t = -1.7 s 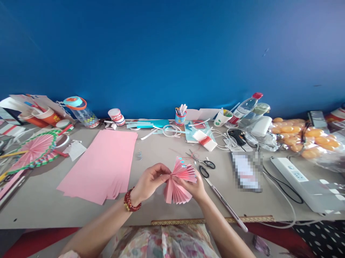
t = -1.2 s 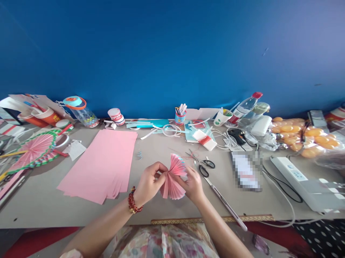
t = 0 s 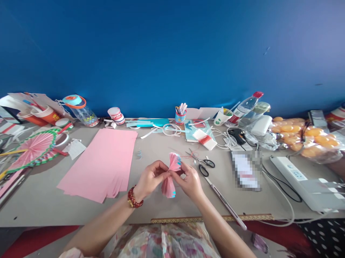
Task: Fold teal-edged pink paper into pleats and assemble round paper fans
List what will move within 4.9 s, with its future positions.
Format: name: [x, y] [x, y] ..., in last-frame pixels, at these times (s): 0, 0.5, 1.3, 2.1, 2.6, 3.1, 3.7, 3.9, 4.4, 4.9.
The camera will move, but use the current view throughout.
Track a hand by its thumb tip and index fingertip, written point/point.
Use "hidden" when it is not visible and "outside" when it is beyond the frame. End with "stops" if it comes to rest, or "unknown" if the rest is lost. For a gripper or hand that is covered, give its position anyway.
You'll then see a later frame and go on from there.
pink pleated paper fan with teal edges: [171, 173] [169, 173] [167, 170] [172, 169] [174, 169] [174, 170] [169, 170] [170, 170] [167, 170] [161, 163]
thin red string: hidden [175, 184] [175, 183] hidden hidden hidden [175, 184] [175, 184] [176, 183] [178, 173]
left hand: [171, 172]/[168, 172] [170, 171]/[168, 170] [168, 168]/[168, 170] [169, 166]/[169, 168] [170, 174]/[171, 170] [171, 179]/[170, 174] [171, 170]/[168, 173] [169, 168]/[168, 173] [169, 167]/[169, 168] [163, 161]/[162, 162]
right hand: [171, 171]/[176, 175] [170, 169]/[172, 172] [169, 168]/[172, 170] [174, 164]/[176, 168] [173, 166]/[174, 168] [173, 166]/[174, 168] [170, 169]/[170, 170] [171, 169]/[171, 169] [172, 168]/[171, 168] [184, 158]/[182, 157]

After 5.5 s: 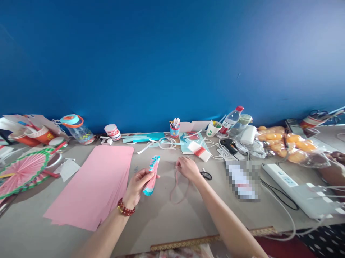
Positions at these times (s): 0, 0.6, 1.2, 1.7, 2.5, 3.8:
pink pleated paper fan with teal edges: [152, 176] [158, 179] [160, 177] [170, 194] [154, 165] [162, 173]
thin red string: [176, 183] [171, 193] [174, 197] [170, 172] [170, 191] [177, 190]
left hand: [154, 172]/[154, 175] [160, 176]/[157, 178] [161, 176]/[157, 179] [165, 187]/[166, 193] [155, 164]/[153, 167] [159, 171]/[158, 174]
right hand: [179, 166]/[178, 167] [169, 176]/[169, 178] [181, 180]/[182, 184] [173, 161]/[173, 164] [171, 178]/[171, 183] [169, 177]/[171, 183]

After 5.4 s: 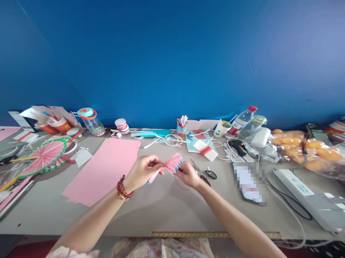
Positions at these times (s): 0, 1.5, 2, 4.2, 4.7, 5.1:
pink pleated paper fan with teal edges: [166, 166] [164, 179] [165, 179] hidden [158, 178] [161, 180]
thin red string: [178, 183] [169, 173] [164, 166] [167, 172] stops
left hand: [165, 165]/[163, 168] [158, 175]/[158, 182] [165, 177]/[164, 180] unknown
right hand: [171, 170]/[173, 175] [175, 167]/[176, 171] [176, 167]/[167, 159] [168, 180]/[166, 181] stops

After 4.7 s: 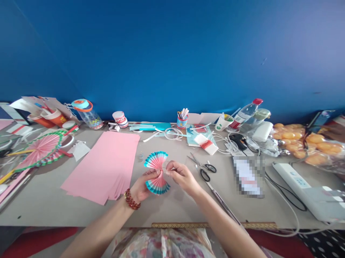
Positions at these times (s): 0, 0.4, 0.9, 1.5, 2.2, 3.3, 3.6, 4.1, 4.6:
pink pleated paper fan with teal edges: [158, 172] [161, 174] [161, 175] [161, 175] [162, 172] [165, 174] [166, 174] [165, 176] [164, 173]
left hand: [161, 171]/[162, 172] [163, 173]/[164, 173] [164, 173]/[167, 172] [163, 173]/[161, 175] [163, 173]/[167, 168] [165, 171]/[170, 169] [167, 169]/[168, 172] [165, 171]/[166, 172] [166, 166]/[164, 172]
right hand: [167, 171]/[169, 173] [167, 172]/[169, 175] [167, 172]/[170, 174] [167, 172]/[170, 175] [165, 168]/[167, 171] [175, 172]/[170, 171] [175, 171]/[171, 169] [173, 168]/[167, 169] [174, 158]/[170, 158]

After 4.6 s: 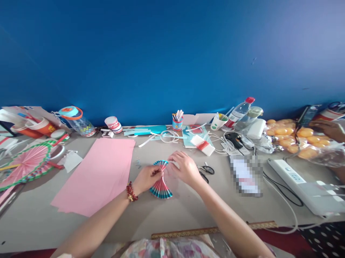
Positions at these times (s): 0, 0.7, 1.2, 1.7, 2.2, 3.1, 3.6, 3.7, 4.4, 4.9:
left hand: [163, 172]/[161, 178] [164, 174]/[164, 177] [161, 174]/[163, 175] [162, 174]/[163, 177] [161, 174]/[161, 178] [161, 173]/[161, 176] [165, 175]/[166, 177] [166, 176]/[167, 177] [166, 179]/[170, 179] [167, 175]/[169, 176]
right hand: [171, 163]/[166, 163] [168, 178]/[166, 179] [167, 174]/[163, 173] [166, 176]/[164, 175] [171, 178]/[168, 177] [171, 180]/[168, 179] [173, 180]/[170, 179] [174, 180]/[171, 180] [171, 180]/[170, 182] [170, 179]/[167, 174]

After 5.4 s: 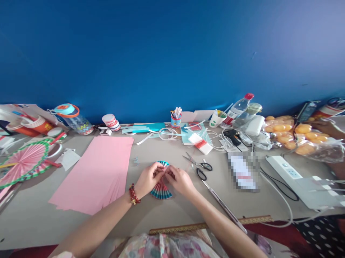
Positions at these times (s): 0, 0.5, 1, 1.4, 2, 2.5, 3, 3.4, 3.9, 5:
left hand: [164, 173]/[165, 170] [161, 174]/[165, 173] [160, 173]/[162, 175] [163, 177]/[161, 174] [160, 171]/[159, 175] [156, 172]/[157, 176] [153, 176]/[155, 181] [154, 177]/[156, 180] [162, 179]/[162, 180] [161, 180]/[161, 182]

